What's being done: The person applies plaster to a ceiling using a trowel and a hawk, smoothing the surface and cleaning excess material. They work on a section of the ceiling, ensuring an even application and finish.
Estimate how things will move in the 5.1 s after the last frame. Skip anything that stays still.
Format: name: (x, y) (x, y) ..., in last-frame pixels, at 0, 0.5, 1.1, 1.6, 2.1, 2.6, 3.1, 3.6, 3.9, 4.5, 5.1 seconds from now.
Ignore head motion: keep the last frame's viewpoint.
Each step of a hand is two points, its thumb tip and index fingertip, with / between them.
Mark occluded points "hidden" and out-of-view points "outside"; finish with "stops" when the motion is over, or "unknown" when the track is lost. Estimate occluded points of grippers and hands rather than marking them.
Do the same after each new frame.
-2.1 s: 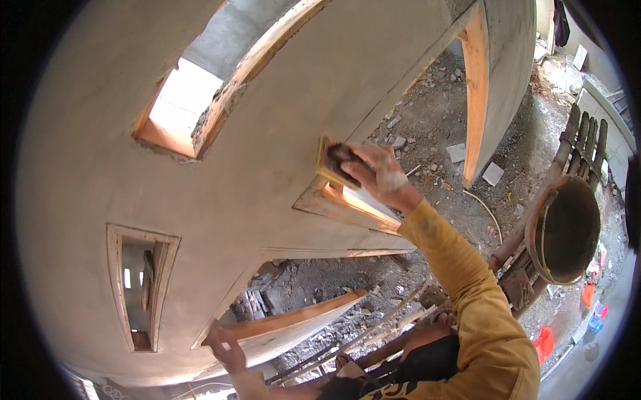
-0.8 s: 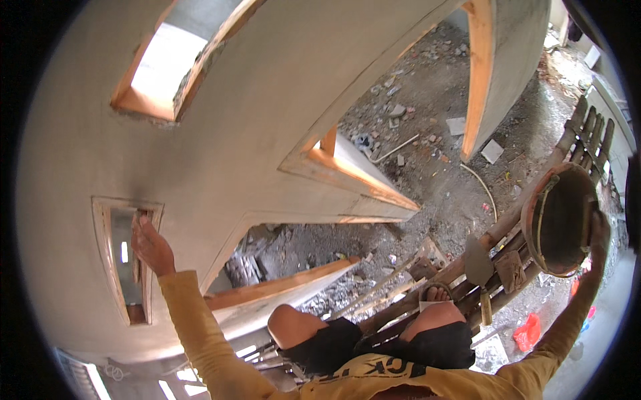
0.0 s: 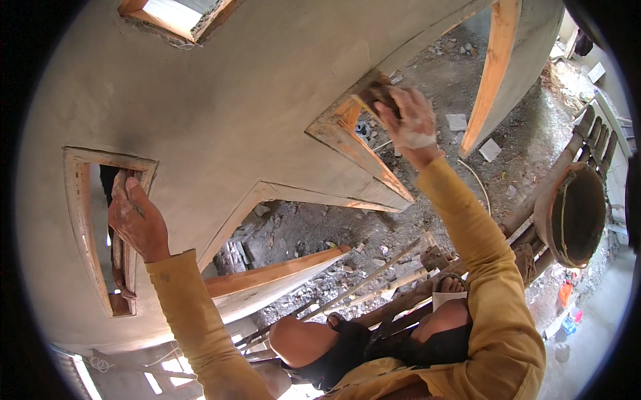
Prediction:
wooden float with yellow sponge: (377, 96) (306, 111) (332, 57) (305, 102) (461, 4) (495, 4) outside outside (507, 57) (540, 68) (559, 77)
left hand: (132, 179)/(124, 173) (129, 184)/(126, 178) (133, 189)/(129, 185) (133, 189)/(128, 186) (132, 197)/(131, 196) (131, 206)/(129, 205) (132, 200)/(129, 198) (135, 195)/(134, 194) (125, 198)/(119, 194) (128, 191)/(113, 180) (130, 196)/(127, 193)
right hand: (385, 98)/(395, 81) (326, 119)/(330, 92) (342, 75)/(357, 53) (337, 115)/(335, 91) (463, 5)/outside (499, 0)/outside outside outside (525, 61)/(521, 48) (566, 203)/(567, 200) (563, 74)/(560, 69)

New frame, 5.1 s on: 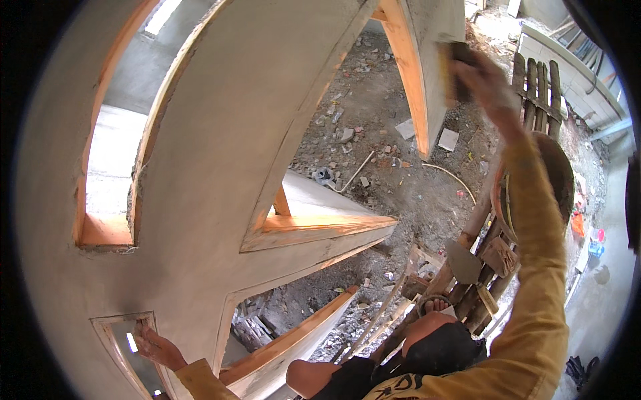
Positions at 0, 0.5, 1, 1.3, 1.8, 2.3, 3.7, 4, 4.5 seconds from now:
wooden float with yellow sponge: (456, 71) (327, 102) (294, 127) (317, 59) (331, 42) (327, 40) (504, 268) (495, 286) (535, 255)
left hand: (144, 328)/(140, 324) (144, 333)/(138, 333) (140, 331)/(137, 327) (144, 330)/(141, 327) (144, 328)/(139, 323) (145, 329)/(141, 328) (138, 302)/(125, 298) stops
right hand: (456, 67)/(455, 59) (332, 91)/(338, 72) (306, 109)/(305, 92) (323, 71)/(328, 55) (331, 48)/(331, 41) (333, 52)/(334, 38) (506, 264)/(505, 251) (500, 281)/(507, 266) (536, 253)/(544, 242)

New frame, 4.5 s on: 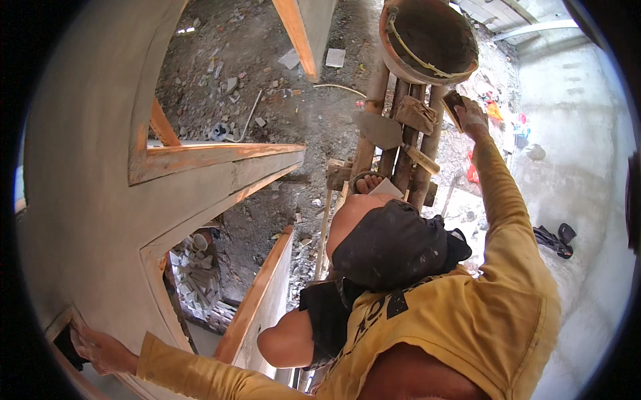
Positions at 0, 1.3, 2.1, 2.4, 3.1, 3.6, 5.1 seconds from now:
metal trowel with wooden handle: (384, 132) (314, 86) outside (205, 5) outside outside (192, 105)
left hand: (78, 323)/(71, 329) (82, 340)/(82, 349) (83, 347)/(86, 362) (85, 353)/(89, 367) (88, 358)/(90, 362) (89, 358)/(89, 362) (168, 190)/(165, 185)
right hand: (454, 107)/(458, 97) (344, 134)/(348, 117) (235, 27)/(243, 27) (229, 40)/(233, 36) (239, 5)/(242, 12) outside (230, 127)/(238, 129)

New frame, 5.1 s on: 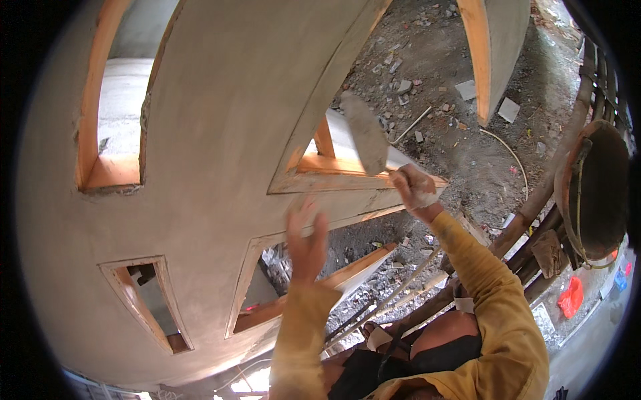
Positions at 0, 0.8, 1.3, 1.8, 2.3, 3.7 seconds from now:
metal trowel with wooden handle: (367, 137) (358, 109) (370, 72) (375, 61) (387, 29) (381, 65)
left hand: (309, 217)/(308, 203) (365, 107)/(355, 117) (378, 72)/(370, 89) (382, 61)/(372, 81) (394, 33)/(380, 53) (403, 53)/(361, 64)
right hand: (394, 175)/(400, 178) (386, 150)/(397, 155) (399, 119)/(405, 129) (407, 107)/(411, 116) (414, 83)/(421, 103) (408, 116)/(419, 122)

